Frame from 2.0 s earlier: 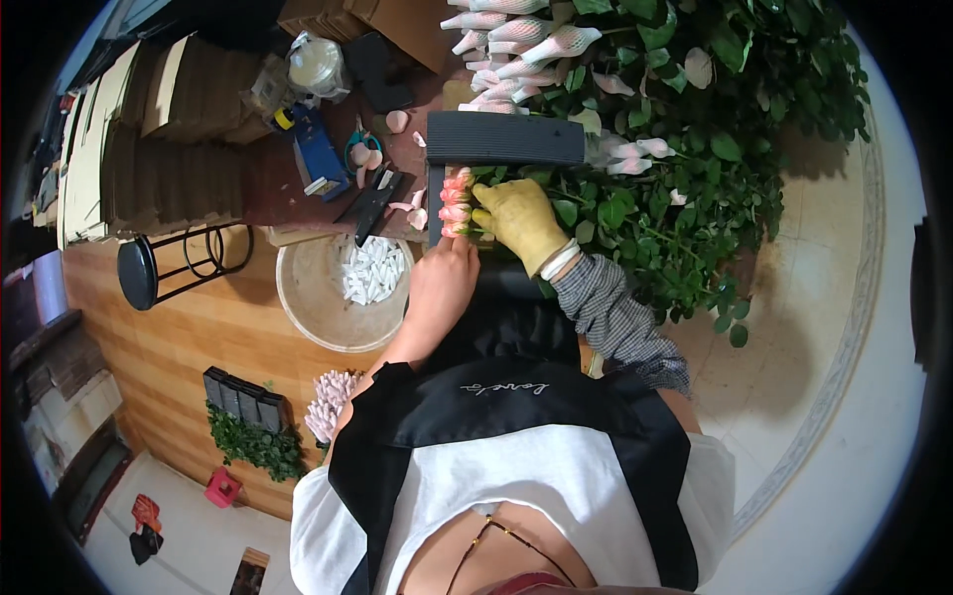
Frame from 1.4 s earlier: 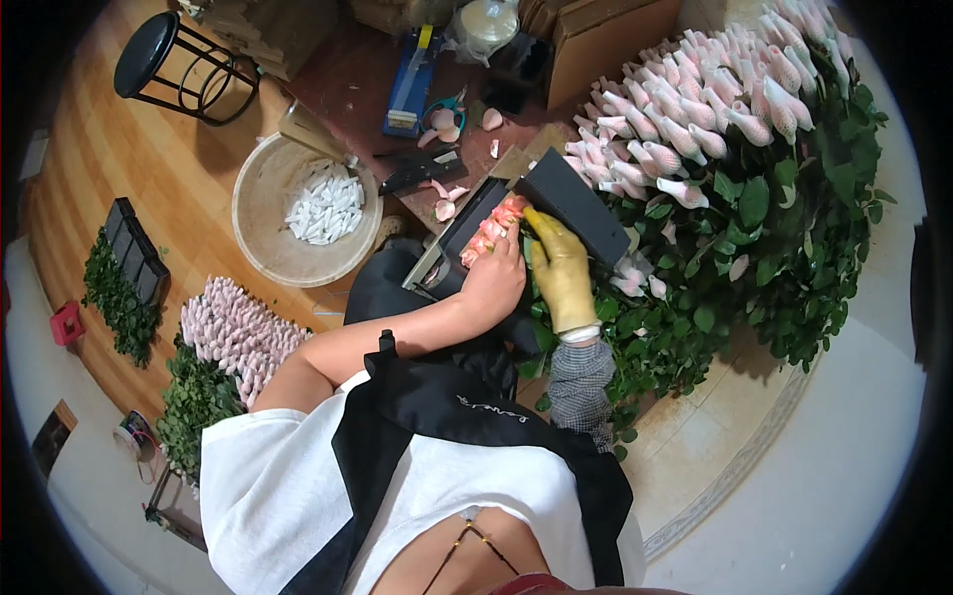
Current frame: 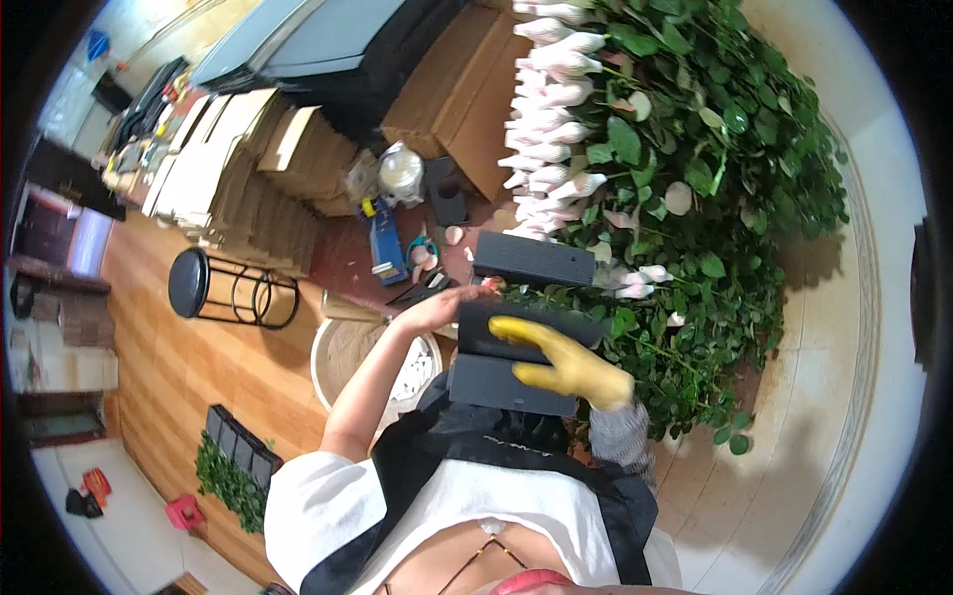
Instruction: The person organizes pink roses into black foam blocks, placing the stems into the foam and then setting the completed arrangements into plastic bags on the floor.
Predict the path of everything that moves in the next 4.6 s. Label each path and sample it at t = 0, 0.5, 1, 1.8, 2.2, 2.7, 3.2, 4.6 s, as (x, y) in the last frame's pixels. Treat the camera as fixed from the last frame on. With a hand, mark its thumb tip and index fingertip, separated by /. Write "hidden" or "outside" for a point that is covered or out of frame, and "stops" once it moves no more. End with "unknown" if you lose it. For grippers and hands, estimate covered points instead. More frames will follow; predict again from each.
brown cardboard insert: (289, 137) (289, 137) (294, 130) (491, 320) (488, 311) (494, 311) (493, 310) (495, 295)
long-stemmed pink rose: hidden hidden hidden hidden hidden hidden (564, 265) (559, 339)
left hand: (473, 298)/(487, 293) (298, 160)/(273, 140) (288, 147)/(281, 144) (479, 317)/(463, 318) (499, 372)/(482, 342) (507, 369)/(492, 346) (500, 338)/(491, 326) (488, 346)/(490, 337)
right hand: (527, 373)/(512, 317) (501, 327)/(495, 292) (498, 328)/(492, 293) (504, 312)/(502, 286) (498, 321)/(492, 301) (722, 38)/(724, 9) (641, 295)/(626, 281) (605, 343)/(596, 330)

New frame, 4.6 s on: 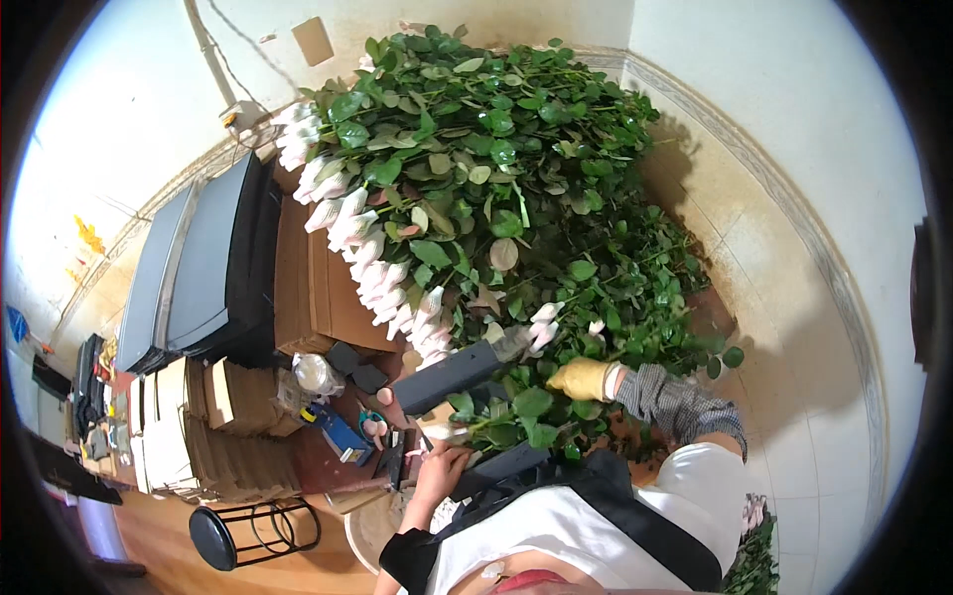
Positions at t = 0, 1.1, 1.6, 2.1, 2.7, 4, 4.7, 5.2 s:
long-stemmed pink rose: (518, 414) (518, 431) (512, 427) (512, 427) (509, 435) (515, 440) stops
small bunch of pink roses: hidden hidden hidden (403, 115) (486, 299) (509, 409) (510, 405) (517, 411)
long-stemmed pink rose: hidden hidden hidden hidden hidden hidden (440, 188) (426, 237)
left hand: (465, 458)/(462, 450) (464, 463)/(455, 429) (454, 461)/(461, 437) (459, 459)/(466, 435) (461, 456)/(464, 432) (446, 452)/(449, 422) stops
right hand: (556, 389)/(543, 385) (502, 277)/(483, 251) (447, 156)/(441, 140) (431, 120)/(425, 114) (529, 297)/(515, 285) (548, 385)/(531, 367) (480, 187)/(471, 177) (483, 214)/(465, 188)

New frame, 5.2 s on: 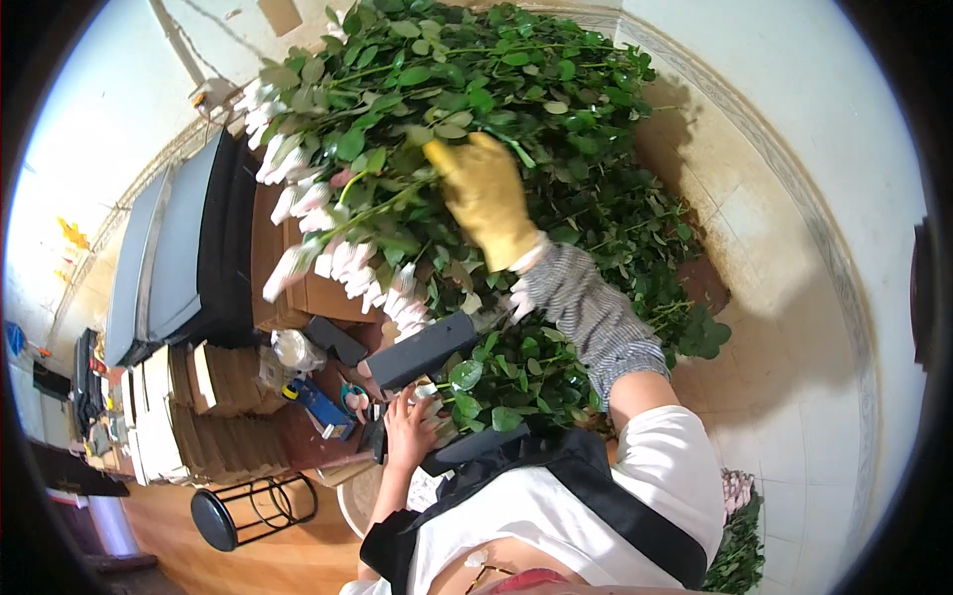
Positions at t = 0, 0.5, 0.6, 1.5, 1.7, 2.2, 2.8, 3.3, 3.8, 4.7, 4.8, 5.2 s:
long-stemmed pink rose: (494, 415) (486, 416) (484, 417) (468, 419) (459, 425) (436, 422) (423, 427) stops
small bunch of pink roses: (499, 381) (495, 360) (493, 360) (481, 396) (481, 396) (481, 396) (462, 397) (456, 393) (446, 401) (446, 401) (444, 401) (451, 406)
long-stemmed pink rose: (399, 202) (499, 408) (495, 405) (459, 368) (459, 368) (459, 368) (459, 368) (459, 368) (460, 361) (445, 366) stops
white mesh bud sleeves: hidden hidden hidden (416, 407) (416, 407) (395, 429) (389, 420) (389, 421) (379, 410) (347, 488) (355, 490) hidden
left hand: (427, 429)/(428, 399) (437, 424)/(429, 395) (441, 423)/(432, 391) (411, 440)/(407, 433) (438, 441)/(432, 443) (421, 429)/(406, 430) (412, 414)/(401, 418) (407, 420)/(402, 414) (394, 407)/(397, 410) (380, 450)/(381, 448) (401, 431)/(407, 427) (419, 427)/(417, 415)
right hand: (457, 178)/(436, 152) (534, 320)/(508, 310) (555, 335)/(527, 325) (499, 385)/(477, 359) (477, 429)/(479, 421) (461, 422)/(467, 411) (457, 398)/(462, 390) (454, 385)/(461, 379) (460, 372)/(462, 370) (450, 394)/(443, 380) (448, 408)/(447, 398) (460, 420)/(455, 412)

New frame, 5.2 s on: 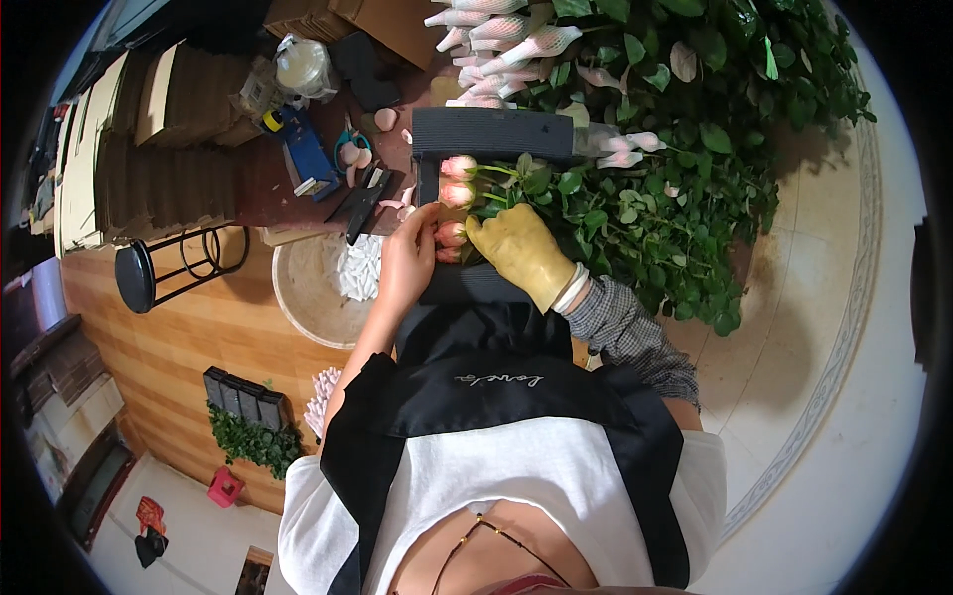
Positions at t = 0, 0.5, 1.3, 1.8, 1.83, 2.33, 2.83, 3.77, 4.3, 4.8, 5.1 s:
black corrugated wrapper: (491, 202) (491, 202) (491, 202) (491, 202) (491, 202) (491, 202) (491, 202) (487, 226) (490, 206) (488, 205) (478, 209)
brown cardboard insert: (156, 92) (156, 92) (156, 92) (156, 92) (156, 92) (167, 74) (407, 184) (460, 212) (463, 209) (469, 174) hidden
long-stemmed pink rose: (509, 173) (509, 173) (509, 173) (473, 173) (472, 175) (486, 173) hidden hidden hidden hidden hidden
left hand: (428, 225)/(432, 209) (463, 254)/(458, 229) (459, 204)/(443, 179) (448, 204)/(433, 180) (445, 205)/(429, 182) (164, 101)/(150, 95) (380, 193)/(372, 187) (465, 244)/(473, 182) (471, 229)/(473, 183) (457, 243)/(469, 189) (459, 243)/(459, 191)
right hand: (482, 239)/(480, 225) (478, 209)/(490, 208) (482, 205)/(479, 188) (474, 188)/(462, 162) (475, 188)/(463, 163) (503, 205)/(496, 165) (494, 224)/(494, 186) (530, 298)/(520, 280) (480, 257)/(499, 250) (477, 143)/(471, 97) (493, 194)/(486, 177)

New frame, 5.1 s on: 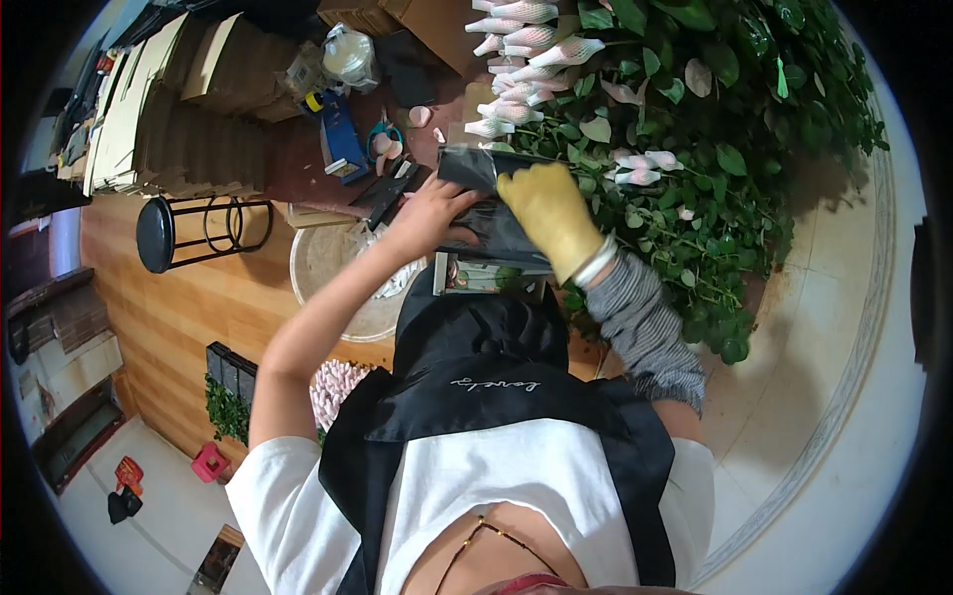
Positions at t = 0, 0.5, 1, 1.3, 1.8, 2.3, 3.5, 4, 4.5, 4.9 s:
black stapler: (386, 192) (386, 192) (390, 189) (401, 193) (433, 229) (411, 268) (416, 176) (400, 171) (587, 287) (576, 265)
left hand: (474, 239)/(480, 188) (476, 237)/(470, 197) (399, 217)/(375, 199) (404, 223)/(388, 199) (417, 263)/(421, 225) (394, 293)/(388, 252) (416, 176)/(430, 193) (423, 218)/(400, 182) (505, 239)/(515, 213) (504, 234)/(510, 221)
right hand: (512, 195)/(507, 178) (548, 222)/(553, 176) (493, 250)/(473, 210) (492, 245)/(475, 215) (493, 239)/(476, 215) (497, 232)/(475, 204) (493, 232)/(474, 206) (479, 262)/(478, 222) (581, 310)/(602, 314) (559, 297)/(566, 302)

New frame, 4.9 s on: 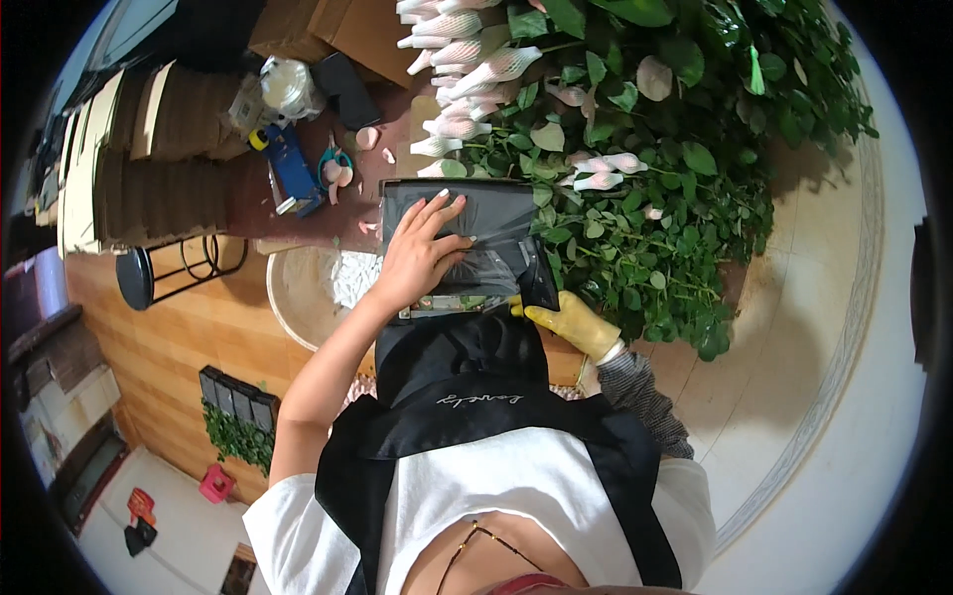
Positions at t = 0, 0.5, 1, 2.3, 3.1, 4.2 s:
black stapler: (538, 278) (547, 301) (352, 230) (339, 227) stops
strip of clear tape: hidden hidden hidden (267, 161) (556, 231) (526, 241)
left hand: (459, 256)/(464, 243) (439, 308)/(437, 286) (372, 241)/(343, 213) (292, 251)/(291, 239) (536, 168)/(535, 167) (514, 228)/(540, 202)
right hand: (523, 312)/(532, 314) (532, 332)/(523, 323) (286, 170)/(293, 160) (279, 182)/(281, 191) (557, 284)/(544, 299) (509, 272)/(502, 280)

